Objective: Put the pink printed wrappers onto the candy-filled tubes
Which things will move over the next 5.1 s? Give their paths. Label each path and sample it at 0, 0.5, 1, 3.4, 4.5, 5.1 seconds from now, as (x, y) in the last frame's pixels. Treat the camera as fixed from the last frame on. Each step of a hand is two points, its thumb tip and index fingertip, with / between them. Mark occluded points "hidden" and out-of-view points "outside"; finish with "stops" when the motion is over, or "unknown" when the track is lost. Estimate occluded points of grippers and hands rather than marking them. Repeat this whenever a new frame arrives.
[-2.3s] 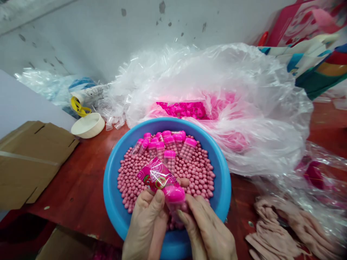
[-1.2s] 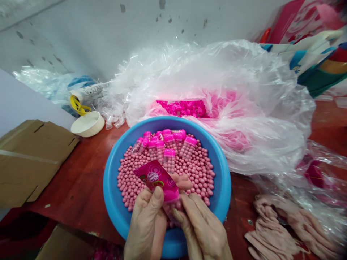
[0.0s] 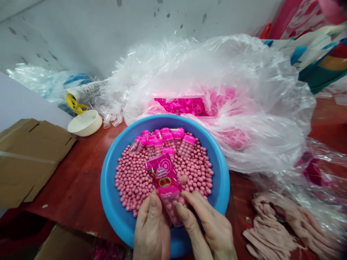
candy tube with pink cap: (172, 204) (173, 200) (181, 196) hidden hidden hidden
pink printed wrapper: (164, 177) (165, 177) (178, 185) hidden hidden hidden
clear plastic bag of wrappers: (313, 182) (313, 182) (313, 182) outside hidden (309, 191)
pale pink cloth: (279, 227) (279, 227) (279, 227) (279, 227) (302, 256) (298, 256)
left hand: (159, 190)/(167, 185) (163, 189)/(171, 188) (179, 198)/(178, 204) outside/(268, 235) (259, 239)/(269, 237) (260, 241)/(272, 235)
right hand: (182, 208)/(177, 194) (173, 212)/(176, 194) (172, 218)/(191, 202) (277, 197)/(282, 180) unknown

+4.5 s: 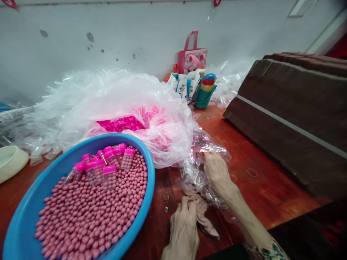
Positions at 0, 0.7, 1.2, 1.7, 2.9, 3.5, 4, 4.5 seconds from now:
stack of pink printed wrappers: hidden (213, 157) (235, 183) (204, 211) (189, 217) (222, 201) (214, 170) (233, 155)
clear plastic bag of wrappers: hidden (203, 166) (207, 169) (207, 169) (206, 162) (211, 158) (213, 158) (215, 158)
pale pink cloth: (202, 212) (200, 213) (203, 208) (193, 188) (213, 197) stops
left hand: (189, 216)/(197, 211) (189, 217)/(197, 208) (192, 208)/(198, 197) (193, 191)/(196, 189) (183, 209)/(181, 210) (217, 194)/(218, 189) (211, 169)/(210, 163) (219, 168)/(216, 157)

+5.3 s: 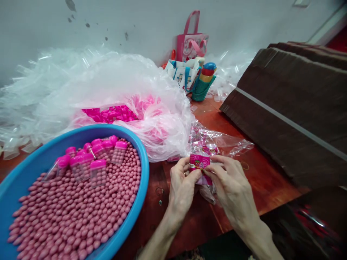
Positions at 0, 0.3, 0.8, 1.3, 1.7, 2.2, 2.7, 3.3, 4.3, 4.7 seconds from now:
stack of pink printed wrappers: (200, 166) (190, 183) (181, 197) (178, 213) (177, 217) (174, 220) (166, 226) (160, 211) (158, 207) (160, 202)
clear plastic bag of wrappers: (214, 147) (214, 147) (214, 147) (214, 147) (214, 147) (214, 147) (214, 147) (209, 158) stops
left hand: (202, 170)/(201, 160) (195, 185)/(192, 171) (187, 200)/(183, 182) (188, 208)/(186, 201) (185, 209)/(185, 208) (183, 215)/(183, 213) (170, 212)/(179, 214) (167, 202)/(166, 199) (162, 206)/(161, 202) (151, 207)/(151, 203)
right hand: (209, 168)/(204, 169) (201, 172)/(196, 177) (195, 187)/(189, 195) (190, 191)/(184, 195) (188, 187)/(186, 194) (189, 184)/(187, 195) (191, 192)/(185, 204) (213, 153)/(214, 146) (181, 196)/(177, 194) (176, 202)/(174, 195)

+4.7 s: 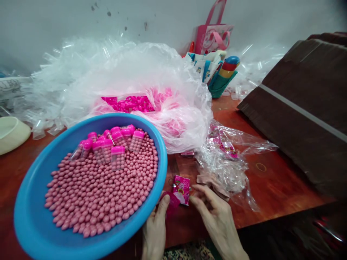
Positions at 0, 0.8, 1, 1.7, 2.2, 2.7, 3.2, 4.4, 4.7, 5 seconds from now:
candy tube with pink cap: (118, 157) (118, 157) (118, 157) (118, 157) (118, 157) (118, 157) (118, 157) (108, 187) (90, 206) (93, 208)
pink printed wrapper: (170, 204) (225, 215) (249, 215) (219, 201) (209, 201) (187, 198) (126, 189) (68, 191) (67, 191) (62, 190)
left hand: (166, 194)/(165, 191) (213, 195)/(217, 203) (217, 184)/(217, 180) (218, 193)/(227, 199) (206, 183)/(205, 189) (188, 186)/(183, 199) (127, 190)/(125, 195) (69, 184)/(55, 185) (67, 184)/(59, 183) (58, 190)/(62, 187)
right hand: (191, 193)/(189, 187) (222, 219)/(219, 231) (245, 219)/(244, 239) (216, 207)/(214, 220) (206, 177)/(207, 173) (196, 218)/(194, 207) (143, 196)/(136, 199) (100, 189)/(115, 185) (78, 218)/(98, 205) (80, 216)/(97, 207)

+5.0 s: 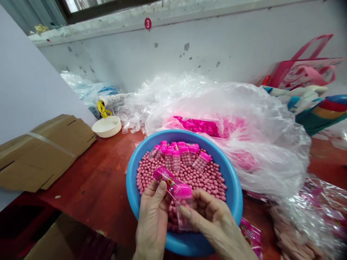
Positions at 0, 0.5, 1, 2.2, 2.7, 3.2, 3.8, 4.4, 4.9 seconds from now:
candy tube with pink cap: (184, 207) (179, 209) (183, 212) (182, 210) (186, 219) (183, 208) (182, 202) (189, 199) (183, 201)
pink printed wrapper: (166, 180) (170, 178) (175, 182) (176, 183) (181, 190) (180, 179) (177, 176) (186, 176) (179, 185)
left hand: (166, 179)/(164, 177) (174, 183)/(171, 180) (179, 188)/(175, 184) (189, 196)/(190, 187) (191, 204)/(196, 193) (186, 191)/(188, 191) (180, 187)/(187, 185) (184, 189)/(186, 191) (185, 190)/(190, 198)
right hand: (178, 208)/(182, 206) (179, 215)/(176, 207) (183, 214)/(177, 208) (188, 218)/(181, 196) (188, 220)/(179, 217) (187, 208)/(183, 199) (188, 210)/(182, 199) (188, 202)/(180, 203) (184, 204)/(181, 215)

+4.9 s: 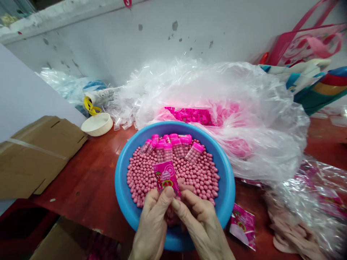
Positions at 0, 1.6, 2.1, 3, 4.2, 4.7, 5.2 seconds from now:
pink printed wrapper: hidden hidden hidden hidden (260, 228) (259, 226) (269, 223)
pale pink cloth: (291, 227) (291, 227) (298, 233) (313, 244) stops
right hand: (172, 200)/(170, 211) (219, 257)/(210, 232) (303, 243)/(291, 229) (320, 252)/(304, 241) (271, 245)/(262, 226) (265, 241)/(263, 227) (259, 232)/(249, 219)

